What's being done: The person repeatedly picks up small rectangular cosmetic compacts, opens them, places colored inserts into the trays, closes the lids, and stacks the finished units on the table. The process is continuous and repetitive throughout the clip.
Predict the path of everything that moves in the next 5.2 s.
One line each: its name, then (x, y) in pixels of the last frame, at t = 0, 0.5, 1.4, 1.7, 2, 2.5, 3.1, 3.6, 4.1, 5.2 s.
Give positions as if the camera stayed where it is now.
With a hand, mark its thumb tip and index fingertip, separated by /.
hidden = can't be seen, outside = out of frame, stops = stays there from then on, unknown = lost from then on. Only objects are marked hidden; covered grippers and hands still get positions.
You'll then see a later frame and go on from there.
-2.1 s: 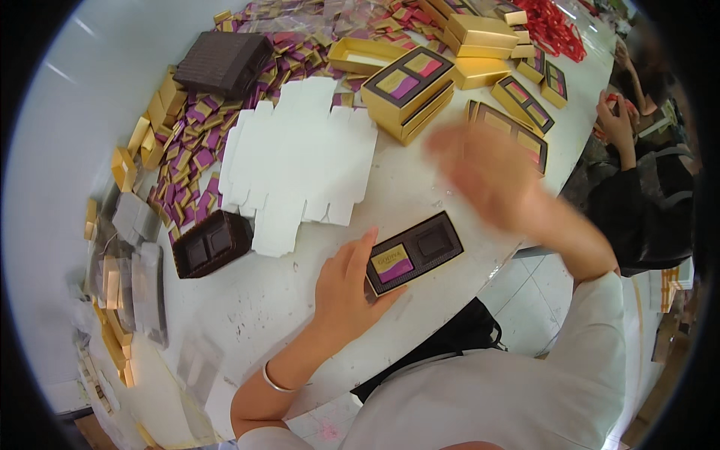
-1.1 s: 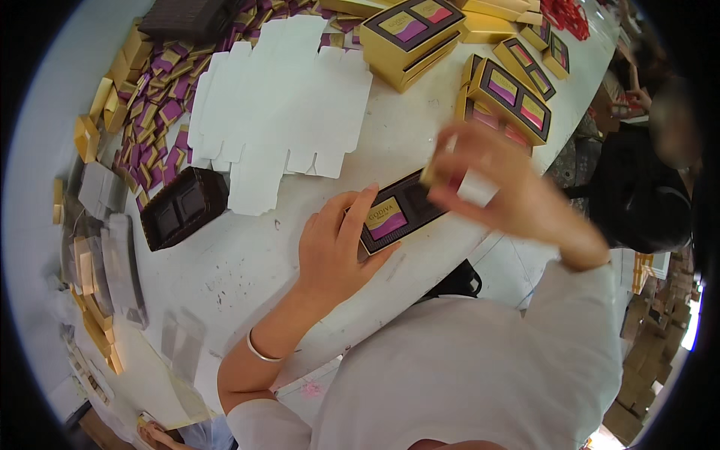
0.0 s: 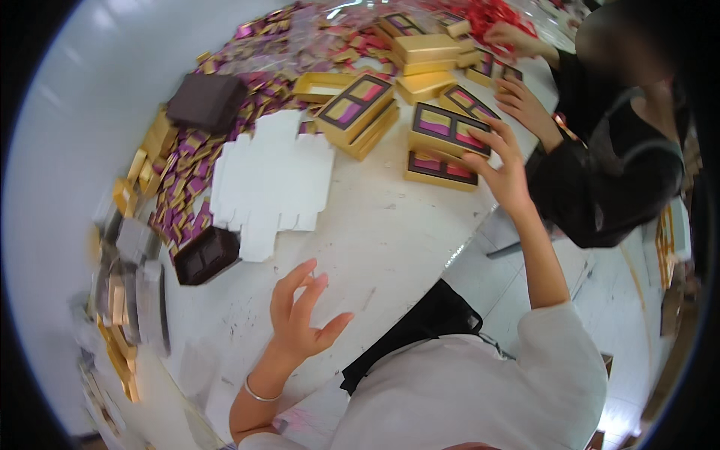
gold box base: hidden hidden (122, 290) (95, 315) (104, 325) (320, 295) (354, 273) (353, 274) (350, 270) (348, 263)
brown plastic tray: hidden hidden (210, 254) (197, 258) (170, 209) (367, 263) (353, 267) (353, 270) (345, 270) (348, 262)
left hand: (349, 312)/(319, 278) (161, 376)/(146, 376) (129, 310)/(124, 309) (94, 330)/(88, 337) (125, 351)/(118, 352) (335, 319)/(300, 269) (348, 293)/(323, 255) (350, 296)/(327, 254) (351, 297)/(327, 255) (351, 292)/(319, 248)
right hand: (465, 159)/(475, 129) (392, 238)/(378, 215) (246, 256)/(235, 258) (224, 259)/(224, 258) (191, 195)/(196, 207) (358, 252)/(374, 242) (354, 254)/(359, 235) (407, 254)/(374, 258) (383, 290)/(359, 246) (317, 221)/(309, 223)

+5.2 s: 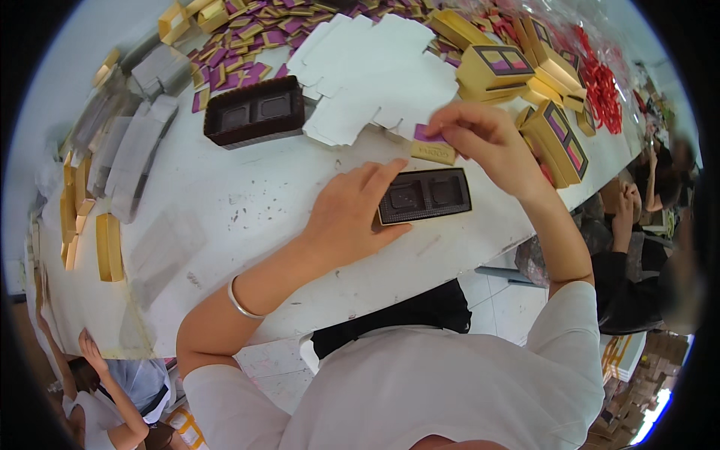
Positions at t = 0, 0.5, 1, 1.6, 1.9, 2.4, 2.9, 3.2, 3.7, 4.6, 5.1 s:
gold box base: (423, 196) (419, 195) (413, 199) (421, 204) (415, 204) (416, 203) (416, 197) (410, 196) (416, 196) (443, 187) (577, 136)
brown plastic tray: (423, 195) (419, 194) (414, 198) (422, 201) (417, 200) (417, 200) (418, 196) (412, 195) (417, 194) (445, 186) (583, 133)
purple and gold square: (433, 144) (404, 195) (393, 205) (399, 207) (395, 205) (394, 205) (393, 198) (390, 198) (395, 197) (423, 184) (575, 117)
pink and gold square: hidden hidden hidden hidden hidden (501, 4) (444, 199) (433, 194) (438, 187) (470, 190) (591, 149)
left hand: (403, 229)/(402, 164) (400, 228)/(400, 164) (397, 229)/(392, 165) (395, 239)/(397, 175) (394, 239)/(396, 175) (392, 237)/(393, 174) (394, 229)/(395, 164) (392, 229)/(395, 165) (394, 226)/(402, 166) (394, 237)/(395, 164) (388, 204)/(391, 154)
right hand: (438, 132)/(424, 129) (411, 223)/(405, 207) (404, 210)/(404, 208) (482, 33)/(483, 25) (470, 35)/(471, 23) (508, 21)/(499, 16) (472, 174)/(448, 160) (420, 218)/(442, 191) (447, 203)/(444, 196) (471, 217)/(480, 186) (589, 184)/(620, 163)

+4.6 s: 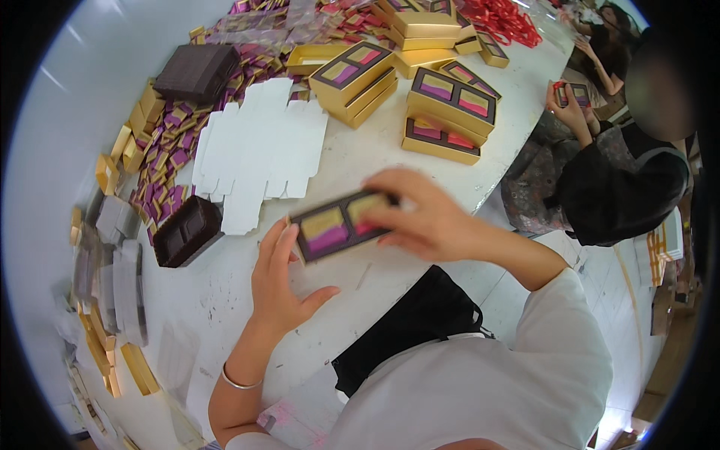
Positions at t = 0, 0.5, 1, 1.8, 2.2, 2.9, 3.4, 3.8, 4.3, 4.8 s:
gold box base: (343, 224) (462, 83) stops
brown plastic tray: (343, 223) (465, 76) stops
purple and gold square: (324, 231) (449, 67) stops
pink and gold square: (367, 214) (482, 87) stops
gold box base: (140, 368) (140, 368) (110, 361) (252, 292) (280, 271) (313, 263) (314, 266) (310, 261) stops
brown plastic tray: hidden hidden (181, 238) (146, 197) (321, 245) (313, 260) stops
left hand: (334, 282)/(295, 226) (305, 262)/(277, 225) (140, 329)/(121, 333) (278, 317)/(234, 268) (303, 294)/(263, 247) (310, 292)/(286, 245) (318, 295)/(290, 247) (324, 293)/(286, 247) stops
right hand: (392, 232)/(374, 205) (498, 127)/(520, 79) (242, 222)/(214, 216) (188, 178)/(193, 170) (298, 192)/(314, 187) (369, 231)/(338, 232) (382, 294)/(336, 251) (219, 160)/(207, 142) (190, 164)/(193, 152) (210, 168)/(208, 172)

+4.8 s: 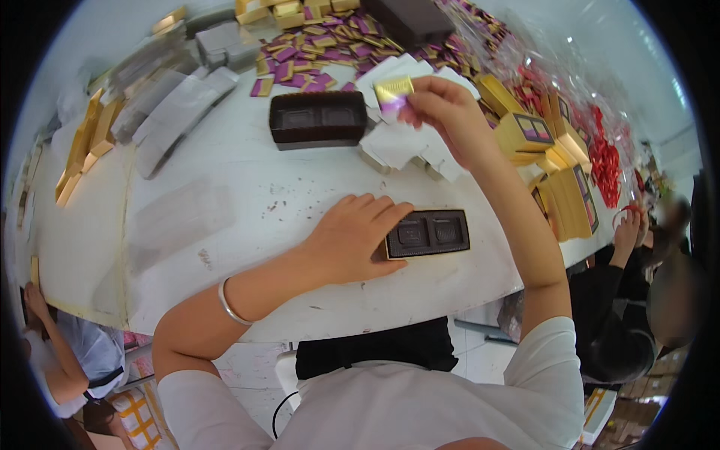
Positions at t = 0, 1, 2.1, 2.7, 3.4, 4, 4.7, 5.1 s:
gold box base: (425, 234) (418, 238) (409, 249) (415, 238) (421, 239) (433, 252) (594, 197) (594, 197)
brown plastic tray: (426, 233) (419, 237) (411, 247) (417, 236) (423, 238) (436, 251) (598, 195) (598, 195)
purple and gold square: (394, 97) (407, 238) (400, 241) (404, 230) (410, 237) (431, 246) hidden hidden
pink and gold square: hidden hidden hidden (522, 93) (439, 240) (445, 256) hidden hidden
left hand: (399, 263)/(408, 211) (390, 265)/(409, 197) (377, 277)/(394, 210) (381, 269)/(399, 201) (390, 264)/(415, 200) (382, 285)/(402, 206) (395, 289)/(402, 245) (128, 191)/(98, 173)
right hand: (413, 94)/(399, 93) (419, 258)/(411, 247) (514, 109)/(518, 107) (530, 116)/(519, 102) (446, 241)/(447, 221) (450, 283)/(467, 244) (582, 253)/(611, 234) (424, 210)/(421, 188)

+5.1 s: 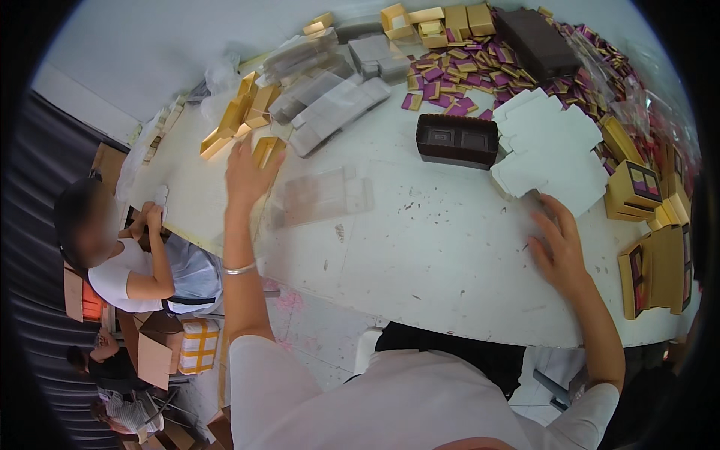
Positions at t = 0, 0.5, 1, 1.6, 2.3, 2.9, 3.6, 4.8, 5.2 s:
gold box base: (267, 155) (421, 214) (512, 243) (522, 254) (508, 250) (504, 259) (513, 254) stops
brown plastic tray: (457, 139) (457, 139) (438, 113) (530, 249) (512, 247) (508, 256) (514, 253) stops
purple and gold square: hidden hidden hidden hidden hidden hidden hidden (546, 228) (498, 246)
stack of brown plastic trays: (457, 142) (457, 142) (433, 117) (437, 123) stops
left hand: (283, 161)/(256, 140) (384, 244)/(394, 187) (484, 262)/(508, 210) (487, 262)/(515, 212) (485, 266)/(513, 218) (485, 273)/(513, 228) (486, 280)/(516, 218) (483, 274)/(512, 212) (490, 275)/(521, 212)
right hand: (536, 242)/(537, 220) (511, 202)/(510, 175) (457, 131)/(458, 126) (556, 210)/(561, 222) (544, 288)/(538, 259) (536, 294)/(533, 265) (555, 190)/(555, 175) (552, 240)/(549, 217) (506, 274)/(512, 259)

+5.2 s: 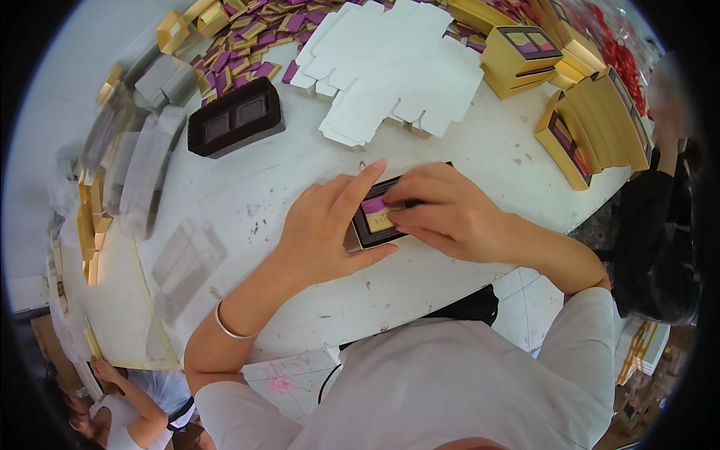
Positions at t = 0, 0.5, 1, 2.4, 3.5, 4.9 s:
gold box base: (402, 206) (376, 217) (401, 209) (401, 215) (406, 207) (432, 231)
brown plastic tray: (402, 205) (376, 216) (401, 208) (402, 214) (407, 205) (433, 228)
purple and gold square: (379, 213) (371, 213) (412, 203) (375, 220) (383, 211) (416, 234)
pink and gold square: hidden hidden hidden hidden (453, 210) (461, 223)
left hand: (391, 244)/(382, 161) (379, 248)/(370, 165) (382, 248)/(364, 205) (378, 256)/(367, 182) (381, 244)/(375, 168) (402, 262)/(395, 189)
right hand: (407, 236)/(403, 219) (398, 227)/(385, 219) (425, 237)/(420, 213) (529, 25)/(534, 21) (469, 226)/(458, 204) (465, 254)/(467, 220)

